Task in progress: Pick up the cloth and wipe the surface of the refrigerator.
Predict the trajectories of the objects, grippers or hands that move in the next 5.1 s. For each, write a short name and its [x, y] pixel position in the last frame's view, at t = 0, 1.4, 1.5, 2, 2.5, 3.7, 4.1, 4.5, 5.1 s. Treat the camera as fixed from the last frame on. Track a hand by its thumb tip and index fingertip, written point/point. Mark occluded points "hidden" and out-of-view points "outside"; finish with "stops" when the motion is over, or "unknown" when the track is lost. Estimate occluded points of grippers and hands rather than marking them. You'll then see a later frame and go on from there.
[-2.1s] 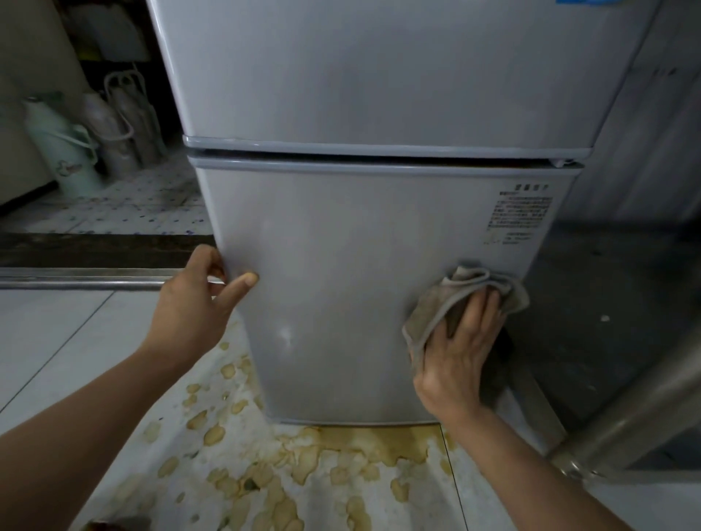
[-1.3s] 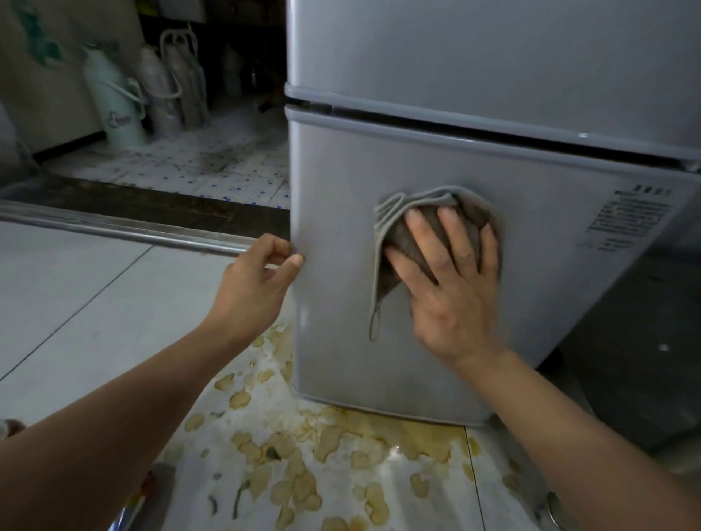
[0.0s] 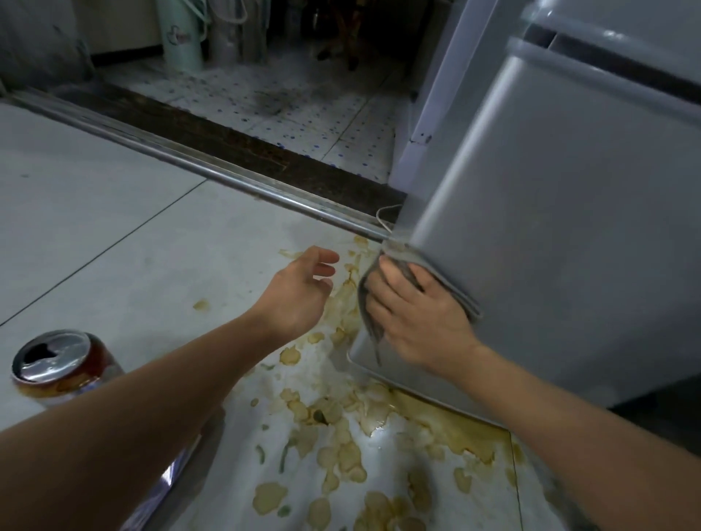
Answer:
gray-brown cloth: [411, 287] [537, 288] [531, 301] [596, 320] [610, 372] [560, 423] [468, 394] [471, 402] [456, 396]
left hand: [323, 275]/[339, 253] [419, 300]/[392, 277] [417, 298]/[388, 278] [415, 298]/[388, 278] [411, 299]/[386, 278] [387, 330]/[371, 315] [384, 329]/[366, 314] [372, 325]/[365, 316] [362, 336]/[372, 313]
right hand: [390, 309]/[384, 283] [529, 308]/[501, 285] [514, 322]/[487, 296] [596, 341]/[571, 311] [608, 391]/[585, 371] [546, 436]/[557, 421] [440, 410]/[457, 397] [477, 424]/[471, 410] [459, 430]/[428, 396]

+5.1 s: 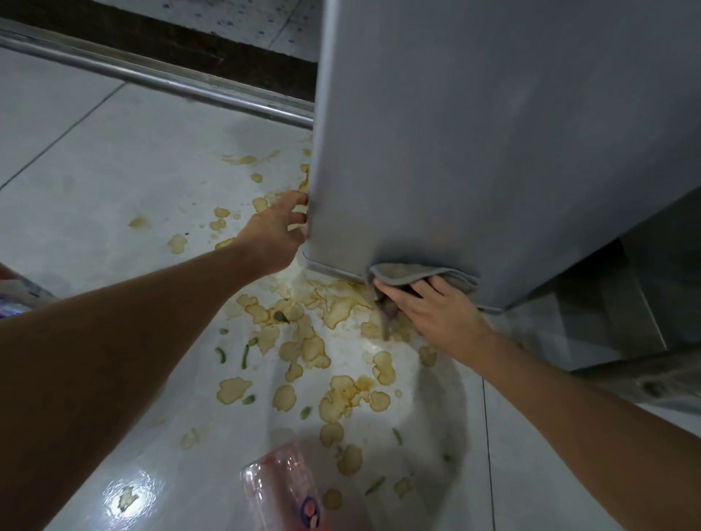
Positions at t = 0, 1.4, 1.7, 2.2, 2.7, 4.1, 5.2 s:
gray-brown cloth: [418, 280] [350, 261] [427, 288] [511, 309] [527, 309] [592, 211] outside
left hand: [305, 226]/[316, 201] [247, 240]/[288, 199] [316, 224]/[312, 177] [330, 202]/[312, 193] [348, 229]/[308, 199] [619, 170]/outside unknown
right hand: [422, 312]/[389, 284] [319, 300]/[304, 274] [405, 326]/[386, 308] [488, 337]/[466, 314] [521, 328]/[521, 306] [657, 233]/[666, 179] outside

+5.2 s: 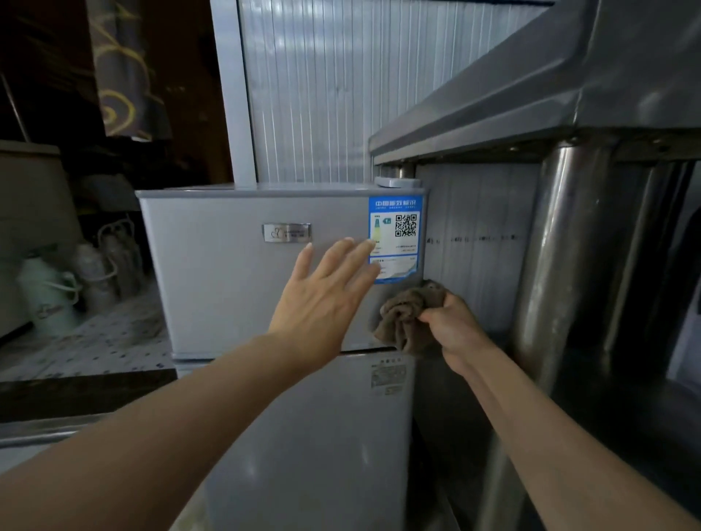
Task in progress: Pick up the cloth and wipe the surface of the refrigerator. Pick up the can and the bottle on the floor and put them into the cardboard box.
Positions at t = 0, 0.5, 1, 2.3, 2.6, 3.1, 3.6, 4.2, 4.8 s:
gray-brown cloth: [409, 315] [414, 233] [409, 234] [259, 191] [264, 187] stops
left hand: [340, 311]/[377, 250] [334, 255]/[354, 175] [341, 251]/[347, 173] [61, 3]/[89, 5] outside unknown
right hand: [417, 317]/[408, 293] [423, 221]/[413, 199] [413, 217]/[430, 182] [219, 77]/[259, 89] outside/[169, 11] outside unknown

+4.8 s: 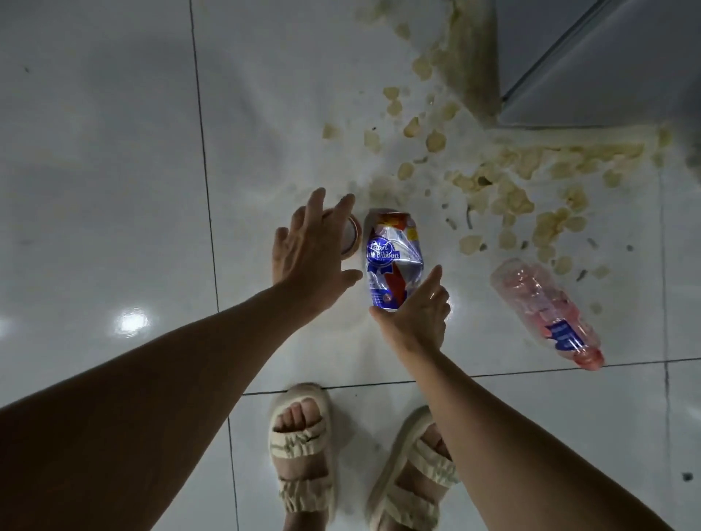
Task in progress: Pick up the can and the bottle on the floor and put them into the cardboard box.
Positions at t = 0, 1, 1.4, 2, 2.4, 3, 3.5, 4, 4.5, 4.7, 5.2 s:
crushed Pabst Blue Ribbon can: [392, 259] outside hidden hidden hidden hidden hidden hidden hidden hidden hidden
right hand: [372, 299]/[437, 265] outside unknown

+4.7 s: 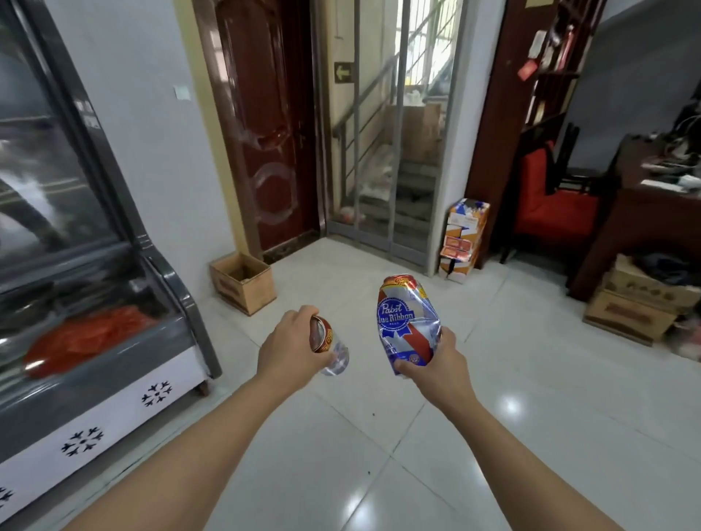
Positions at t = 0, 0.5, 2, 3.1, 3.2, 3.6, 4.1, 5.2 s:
open beer can with red-gold top: [329, 343] [348, 246] [321, 171] [267, 183] [262, 187] [250, 200] [247, 221] [249, 291]
crushed Pabst Blue Ribbon can: [409, 323] [394, 229] [339, 160] [266, 172] [259, 175] [238, 193] [233, 222] [238, 288]
left hand: [337, 352]/[316, 308] [359, 242]/[341, 221] [326, 167]/[314, 160] [271, 175]/[260, 175] [265, 178]/[254, 179] [251, 189]/[241, 192] [246, 211]/[239, 217] [247, 281]/[242, 290]
right hand: [393, 362]/[428, 325] [390, 245]/[407, 226] [341, 164]/[344, 157] [277, 172]/[269, 168] [271, 174]/[262, 171] [251, 189]/[240, 188] [244, 214]/[232, 216] [246, 280]/[233, 281]

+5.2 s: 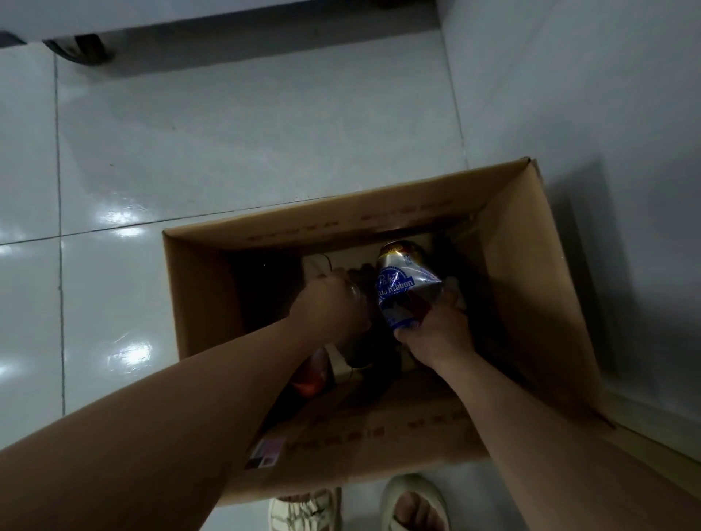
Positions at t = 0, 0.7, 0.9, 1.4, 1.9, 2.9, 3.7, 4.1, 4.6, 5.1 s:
open beer can with red-gold top: [357, 312] [346, 293] [346, 293] [346, 293] [346, 293] hidden hidden hidden hidden hidden
crushed Pabst Blue Ribbon can: [407, 287] [394, 315] [394, 315] [394, 315] [394, 315] hidden hidden hidden hidden hidden
left hand: [370, 322]/[345, 281] [365, 344]/[334, 269] [366, 360]/[324, 264] unknown
right hand: [400, 329]/[447, 279] [397, 357]/[453, 288] [403, 391]/[478, 285] unknown

